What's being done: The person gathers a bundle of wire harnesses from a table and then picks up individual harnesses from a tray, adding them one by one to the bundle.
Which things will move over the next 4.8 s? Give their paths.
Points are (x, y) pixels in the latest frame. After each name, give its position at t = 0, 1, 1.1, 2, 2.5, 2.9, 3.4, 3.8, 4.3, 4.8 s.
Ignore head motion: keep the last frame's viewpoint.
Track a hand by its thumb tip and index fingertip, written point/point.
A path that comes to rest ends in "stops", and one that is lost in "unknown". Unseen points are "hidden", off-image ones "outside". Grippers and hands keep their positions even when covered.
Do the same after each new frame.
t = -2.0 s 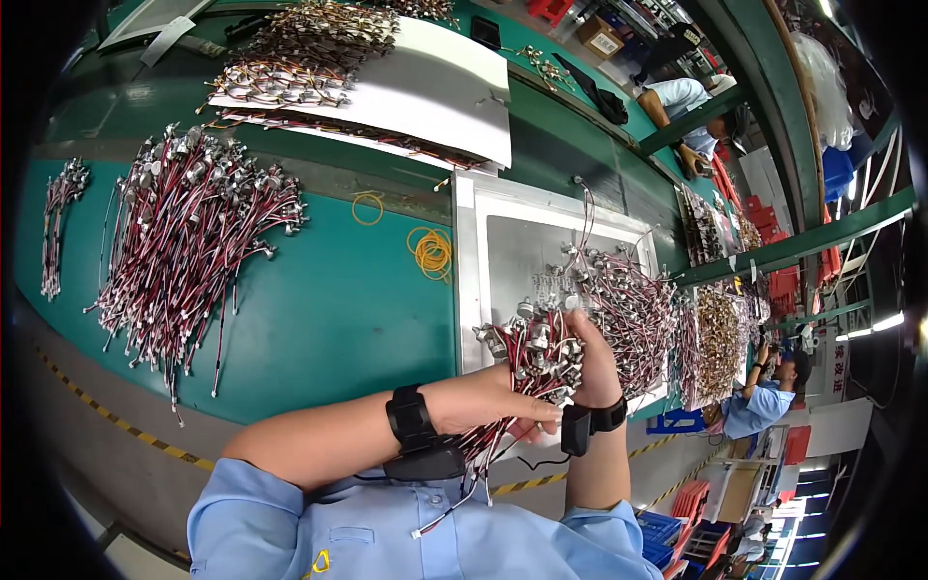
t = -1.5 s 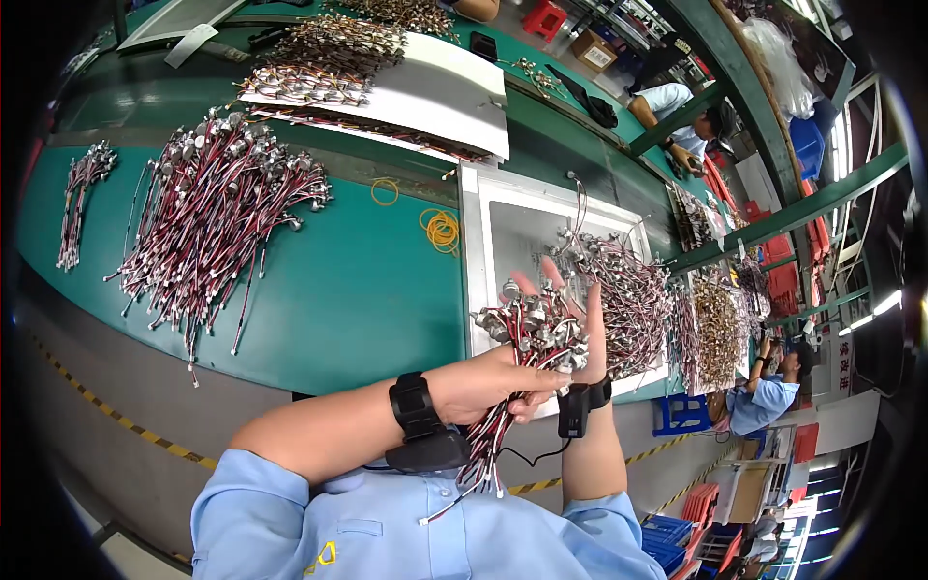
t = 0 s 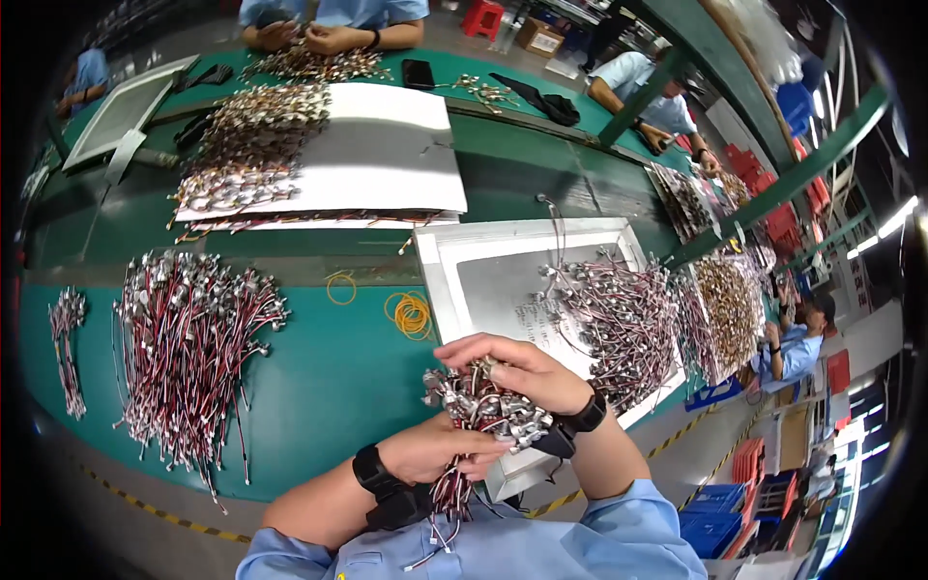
bundle of red, black and white wire harnesses: (476, 428) (530, 437) (544, 429) (443, 444) (408, 437) (407, 443) (407, 437) (407, 442) (412, 450) (414, 448)
left hand: (510, 440)/(483, 455) (531, 446)/(538, 454) (538, 424)/(545, 435) (467, 449)/(471, 451) (435, 426)/(446, 424) (438, 437)/(444, 440) (444, 440)/(445, 438) (439, 441)/(445, 436) (434, 447)/(452, 448) (436, 452)/(455, 446)
right hand: (519, 355)/(451, 342) (589, 346)/(538, 335) (617, 356)/(576, 334) (479, 452)/(472, 416) (470, 436)/(477, 392) (472, 441)/(471, 415) (473, 439)/(469, 418) (481, 441)/(483, 423) (486, 457)/(487, 446) (488, 455)/(490, 438)

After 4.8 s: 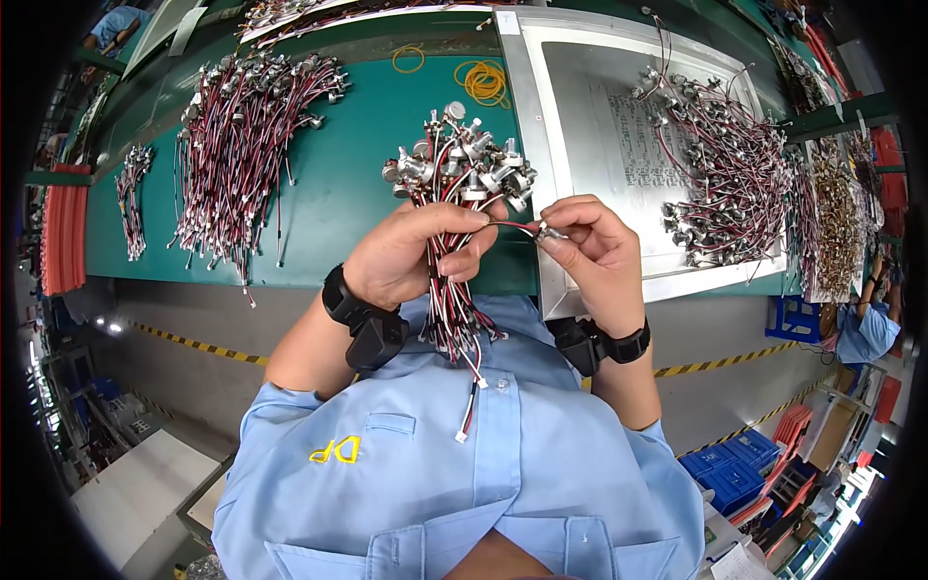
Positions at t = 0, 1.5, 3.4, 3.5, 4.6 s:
right hand: (546, 245)/(551, 219) (545, 204)/(534, 198) (560, 244)/(552, 226) (567, 230)/(562, 210) (536, 235)/(538, 197)

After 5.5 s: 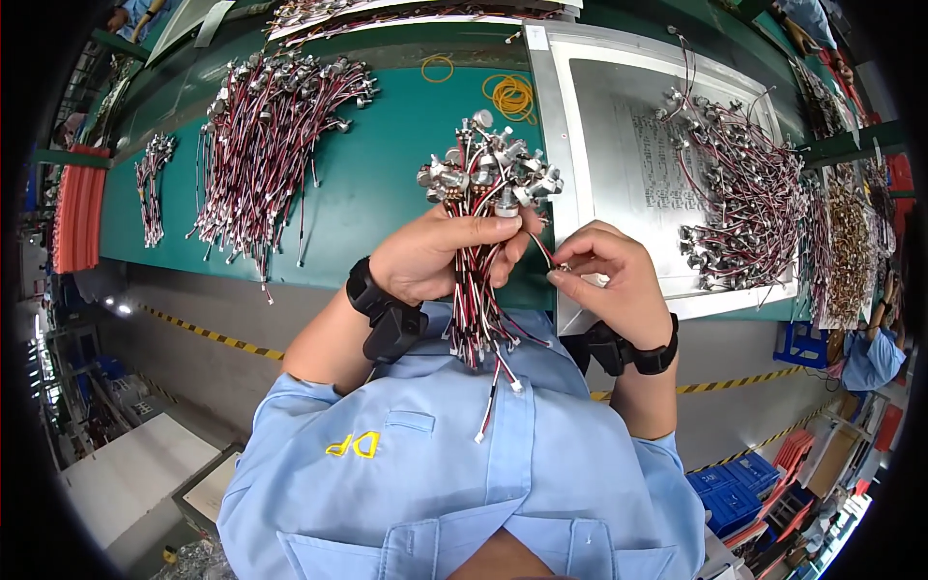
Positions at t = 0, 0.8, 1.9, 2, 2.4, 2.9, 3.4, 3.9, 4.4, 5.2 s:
bundle of red, black and white wire harnesses: (480, 222) (481, 222) (462, 209) (466, 210) stops
left hand: (515, 217)/(536, 219) (496, 197)/(527, 227) (511, 211)/(519, 222) (517, 217)/(522, 226) (509, 223)/(507, 231) (519, 231)/(514, 234) (521, 238)/(515, 241) (518, 234)/(516, 238) (514, 230)/(519, 231) (509, 226)/(507, 232)
right hand: (561, 278)/(559, 253) (538, 258)/(536, 238) (564, 222)/(576, 181) (539, 220)/(552, 177) (560, 227)/(562, 191) (571, 224)/(558, 202) (571, 231)/(564, 214) (571, 258)/(576, 262) (568, 284)/(564, 266) (559, 249)/(563, 211)

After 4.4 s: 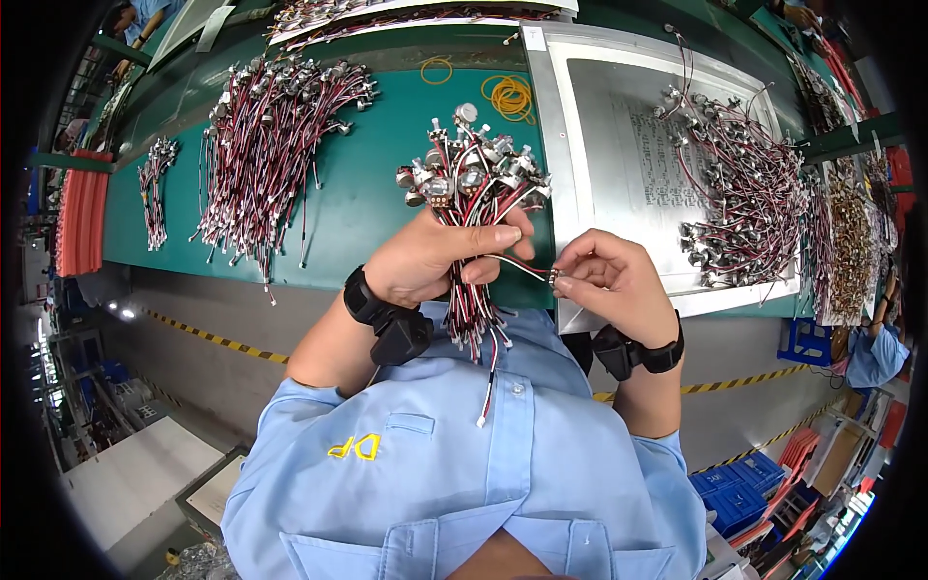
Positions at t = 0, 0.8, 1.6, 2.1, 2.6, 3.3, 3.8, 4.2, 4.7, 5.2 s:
left hand: (513, 227)/(519, 229) (509, 224)/(507, 230) (508, 214)/(510, 219) (510, 244)/(523, 244) (518, 234)/(525, 230) (509, 233)/(501, 238) stops
right hand: (569, 281)/(564, 264) (559, 246)/(563, 208) (572, 249)/(566, 233) (568, 230)/(570, 218) (539, 209)/(545, 192) (550, 251)/(564, 215) (553, 253)/(563, 214) (558, 252)/(561, 212) (558, 257)/(562, 222) (567, 257)/(579, 222)

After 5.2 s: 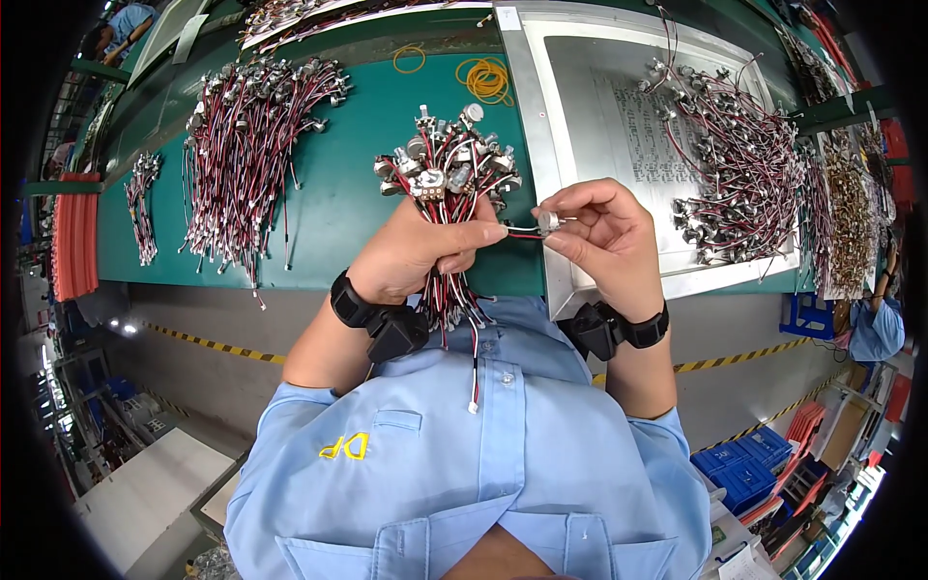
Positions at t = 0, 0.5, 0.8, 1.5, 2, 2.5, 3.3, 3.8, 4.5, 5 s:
left hand: (499, 233)/(486, 226) (499, 230)/(489, 225) (503, 214)/(502, 219) (509, 229)/(508, 221) (510, 226)/(506, 227) (512, 230)/(509, 230) (508, 228)/(504, 228) (506, 228)/(503, 228) (520, 226)/(523, 227) (511, 229)/(512, 230)
right hand: (553, 243)/(564, 204) (554, 245)/(559, 215) (565, 251)/(559, 239) (535, 201)/(533, 173) (564, 204)/(543, 189) (561, 209)/(543, 199) (562, 223)/(551, 203) (555, 240)/(559, 216) (545, 207)/(551, 189) (563, 207)/(547, 210)

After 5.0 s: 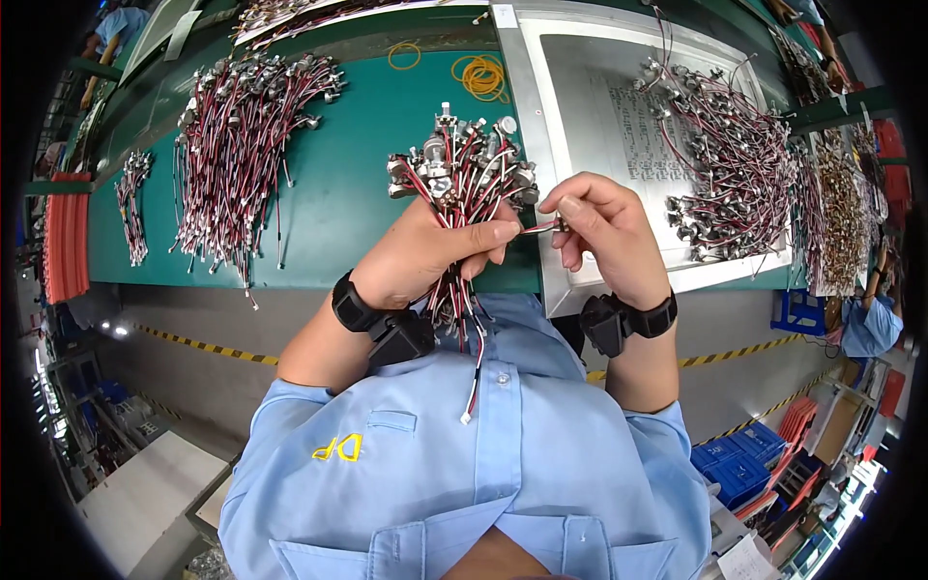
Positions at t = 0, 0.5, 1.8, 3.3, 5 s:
left hand: (512, 227)/(512, 228) (515, 236)/(515, 234) (514, 235)/(509, 235) (493, 204)/(502, 240) (504, 213)/(523, 236)
right hand: (564, 206)/(547, 209) (582, 198)/(550, 205) (577, 207)/(545, 201) (582, 235)/(580, 206) (606, 186)/(572, 204)

